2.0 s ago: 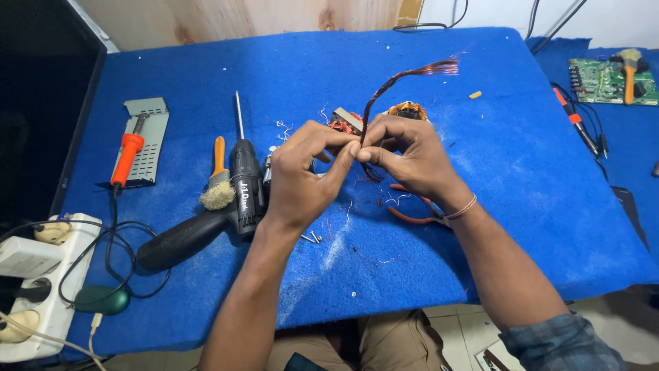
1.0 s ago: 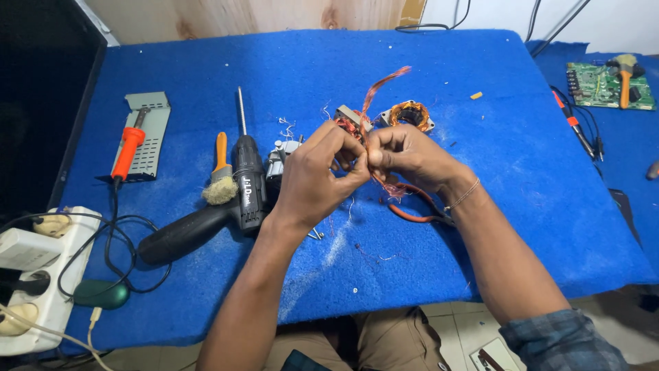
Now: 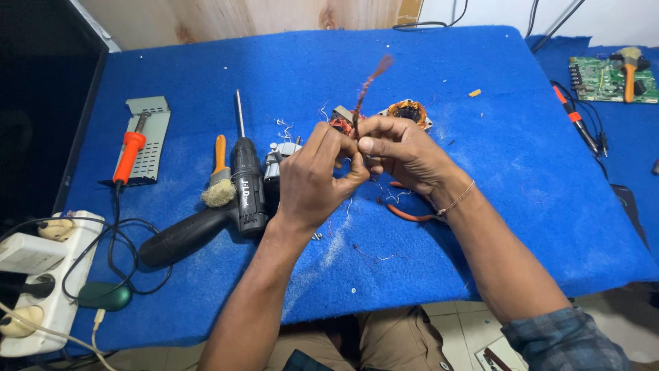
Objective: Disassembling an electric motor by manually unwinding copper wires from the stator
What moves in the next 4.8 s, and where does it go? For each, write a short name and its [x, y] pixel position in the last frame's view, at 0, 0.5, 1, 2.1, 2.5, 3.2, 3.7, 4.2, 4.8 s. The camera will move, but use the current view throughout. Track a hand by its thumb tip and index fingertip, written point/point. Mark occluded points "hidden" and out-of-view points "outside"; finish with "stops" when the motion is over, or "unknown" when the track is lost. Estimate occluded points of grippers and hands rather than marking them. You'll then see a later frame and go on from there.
bundle of copper wire strands: [356, 120] [373, 115] [375, 129] [368, 114] [366, 114] [366, 130] [368, 116] stops
left hand: [351, 152]/[350, 158] [341, 134]/[342, 133] [348, 139]/[348, 133] [349, 140]/[350, 135] [347, 140]/[350, 135] [341, 148]/[335, 152] [347, 143]/[348, 143] stops
right hand: [360, 146]/[351, 136] [362, 130]/[361, 126] [362, 131]/[362, 126] [361, 127]/[362, 124] [361, 127]/[362, 121] [354, 134]/[356, 127] [362, 123]/[365, 112] stops

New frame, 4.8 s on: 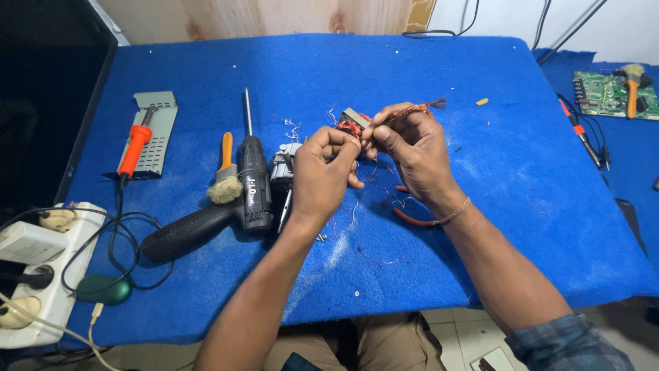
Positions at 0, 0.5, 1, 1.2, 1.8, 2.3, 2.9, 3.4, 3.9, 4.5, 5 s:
bundle of copper wire strands: [383, 120] [381, 128] [382, 125] [383, 124] [378, 128] [380, 123] [378, 125] [385, 119] [381, 121] [343, 112] [336, 123]
left hand: [354, 143]/[360, 144] [355, 150]/[363, 150] [361, 148]/[365, 142] [366, 148]/[368, 141] [356, 149]/[356, 146] [359, 145]/[364, 143] [355, 149]/[360, 146] [364, 144]/[367, 137] [364, 145]/[367, 141] [344, 126]/[349, 125] [350, 133]/[350, 129]
right hand: [376, 127]/[375, 118] [382, 128]/[381, 121] [382, 127]/[383, 119] [381, 129]/[381, 122] [370, 134]/[370, 128] [368, 132]/[372, 123] [369, 135]/[369, 129] [377, 127]/[377, 119] [372, 129]/[377, 123] [354, 152]/[351, 133] [357, 146]/[354, 146]

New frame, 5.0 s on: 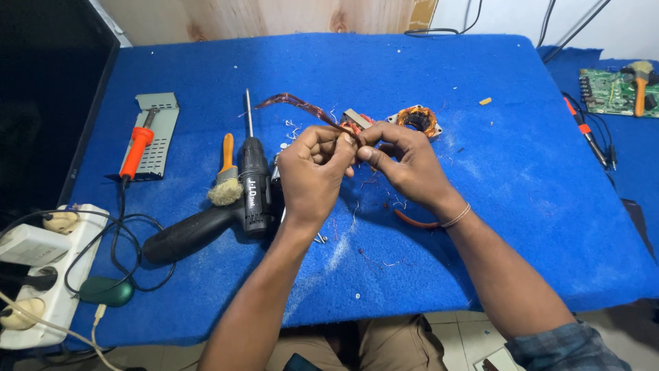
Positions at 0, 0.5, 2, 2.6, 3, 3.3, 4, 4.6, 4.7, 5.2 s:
bundle of copper wire strands: [336, 125] [334, 125] [353, 124] [356, 118] [358, 122] [361, 127] [346, 158] [349, 161] [355, 160] [358, 158]
left hand: [350, 135]/[350, 131] [342, 136]/[344, 139] [353, 143]/[357, 139] [364, 140]/[363, 135] [363, 140]/[364, 137] [366, 146]/[370, 140] [356, 144]/[349, 143] [344, 134]/[343, 137] [350, 134]/[346, 135] [354, 138]/[352, 132]
right hand: [357, 148]/[355, 148] [369, 141]/[359, 152] [369, 146]/[371, 159] [374, 144]/[373, 158] [374, 144]/[373, 160] [381, 147]/[383, 165] [366, 145]/[369, 130] [377, 126]/[380, 138] [374, 129]/[363, 145] [365, 151]/[362, 138]

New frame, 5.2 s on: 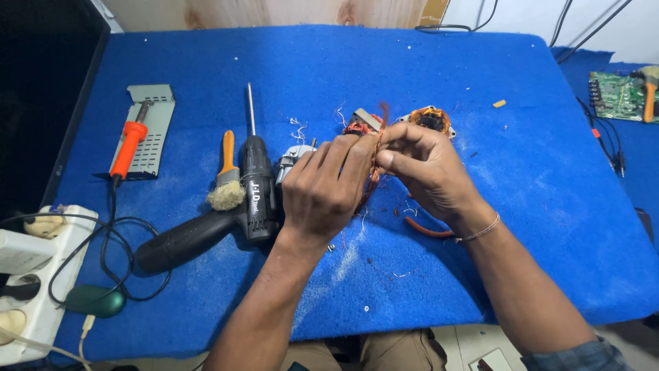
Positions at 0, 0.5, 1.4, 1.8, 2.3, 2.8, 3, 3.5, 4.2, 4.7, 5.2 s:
bundle of copper wire strands: [375, 165] [384, 161] [392, 156] [392, 157] [391, 159] [385, 161] [386, 162] [387, 163] stops
left hand: [374, 145]/[372, 138] [371, 137]/[370, 133] [374, 141]/[380, 134] [372, 148]/[376, 143] [369, 138]/[374, 137] [374, 145]/[373, 139] [373, 143]/[372, 141] [374, 141]/[374, 142] [373, 145]/[373, 149] [369, 150]/[370, 153] [367, 150]/[366, 153]
right hand: [380, 156]/[377, 141] [379, 151]/[373, 131] [381, 138]/[377, 129] [379, 140]/[376, 132] [380, 141]/[374, 131] [375, 143]/[375, 130] [373, 145]/[372, 134] [373, 147]/[372, 130] [378, 154]/[373, 139] [376, 153]/[372, 144] [378, 155]/[377, 164]

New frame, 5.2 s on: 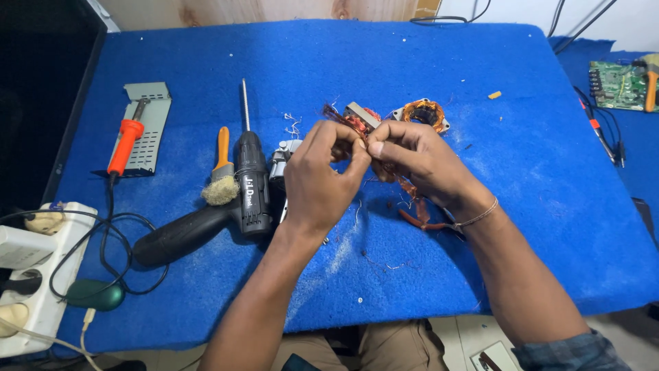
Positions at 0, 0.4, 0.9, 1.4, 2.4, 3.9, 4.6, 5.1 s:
left hand: [358, 143]/[356, 146] [363, 142]/[361, 137] [359, 143]/[356, 147] [355, 147]/[350, 153] [357, 143]/[352, 148] [362, 143]/[368, 138] [357, 143]/[362, 138] [351, 136]/[356, 133]
right hand: [369, 148]/[369, 157] [374, 142]/[372, 151] [368, 143]/[367, 137] [364, 146]/[358, 136] [368, 142]/[359, 135] [371, 135]/[368, 130] [369, 135]/[366, 128] [365, 143]/[359, 135]

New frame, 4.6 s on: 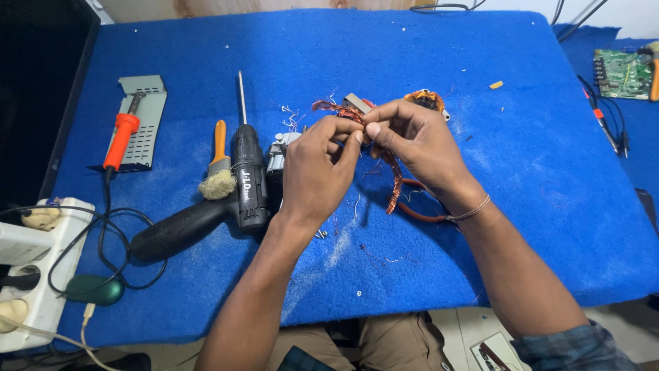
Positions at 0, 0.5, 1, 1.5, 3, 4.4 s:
left hand: [355, 135]/[360, 130] [348, 127]/[354, 124] [350, 118]/[356, 113] [360, 126]/[360, 120] [355, 128]/[358, 128] [348, 124]/[350, 129]
right hand: [367, 126]/[365, 119] [363, 134]/[357, 127] [367, 127]/[361, 121] [370, 124]/[365, 119] [366, 128]/[364, 128] [361, 139]/[354, 140]

